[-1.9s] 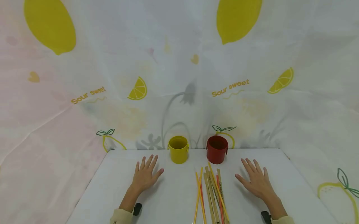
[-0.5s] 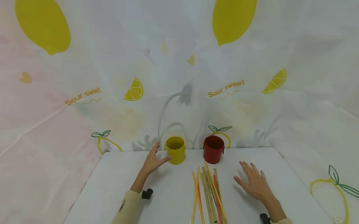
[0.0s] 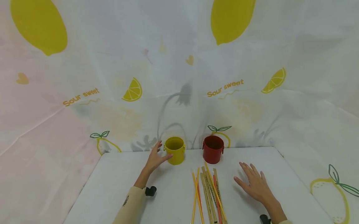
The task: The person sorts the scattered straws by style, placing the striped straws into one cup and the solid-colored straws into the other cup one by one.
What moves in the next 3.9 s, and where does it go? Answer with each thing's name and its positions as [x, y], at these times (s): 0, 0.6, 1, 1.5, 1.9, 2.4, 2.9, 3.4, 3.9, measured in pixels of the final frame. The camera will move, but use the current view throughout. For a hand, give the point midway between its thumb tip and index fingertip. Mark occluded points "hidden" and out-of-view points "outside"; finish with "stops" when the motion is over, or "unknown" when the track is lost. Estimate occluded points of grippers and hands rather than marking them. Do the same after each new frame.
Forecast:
left hand: [163, 148] [167, 147] [170, 146] stops

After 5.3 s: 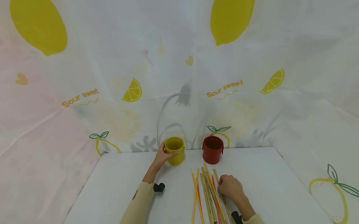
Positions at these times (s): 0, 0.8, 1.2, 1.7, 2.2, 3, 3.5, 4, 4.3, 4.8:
paper-wrapped striped straw: [223, 195] [225, 189] [221, 176] [216, 154] [212, 140] [202, 132] [195, 133] [190, 138] [186, 141] [183, 144]
right hand: [218, 188] [218, 178] [216, 166] [214, 150] [211, 139] [201, 132] [193, 132] [190, 137] [186, 141] [182, 145]

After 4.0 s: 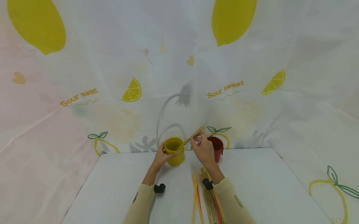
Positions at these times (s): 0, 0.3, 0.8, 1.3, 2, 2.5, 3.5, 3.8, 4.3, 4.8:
paper-wrapped striped straw: [190, 139] [186, 141] [183, 145] [182, 147] stops
right hand: [190, 138] [186, 141] [181, 145] [183, 146] [192, 150] [198, 160] [206, 184] [206, 188] stops

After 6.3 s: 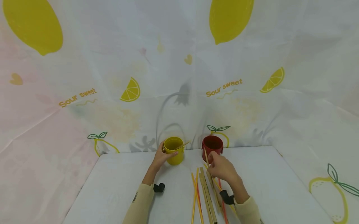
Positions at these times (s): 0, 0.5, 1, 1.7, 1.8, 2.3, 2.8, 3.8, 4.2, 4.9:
paper-wrapped striped straw: [210, 174] [210, 161] [208, 153] [204, 144] [203, 143] [198, 141] [196, 138] [191, 141] [189, 142] [184, 145]
right hand: [206, 166] [206, 155] [205, 148] [202, 139] [201, 139] [198, 138] [196, 138] [191, 140] [188, 143] [184, 144]

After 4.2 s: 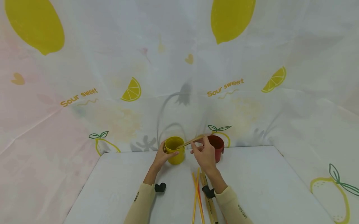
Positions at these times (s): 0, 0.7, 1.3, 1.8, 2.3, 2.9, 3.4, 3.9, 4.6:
paper-wrapped striped straw: [190, 142] [185, 144] stops
right hand: [189, 142] [185, 144] [180, 146] [178, 147] [182, 147] [187, 152] [191, 165] [198, 173] [201, 181]

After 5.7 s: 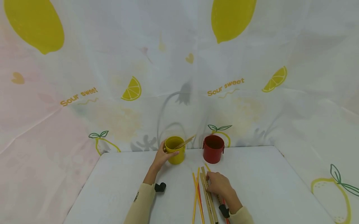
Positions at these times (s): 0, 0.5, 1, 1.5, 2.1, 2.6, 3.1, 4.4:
paper-wrapped striped straw: [210, 194] [210, 194] [211, 193] [211, 187] [207, 176] [202, 165] [197, 152] [189, 140]
right hand: [205, 186] [205, 186] [206, 185] [204, 179] [201, 172] [198, 161] [194, 150] [190, 138]

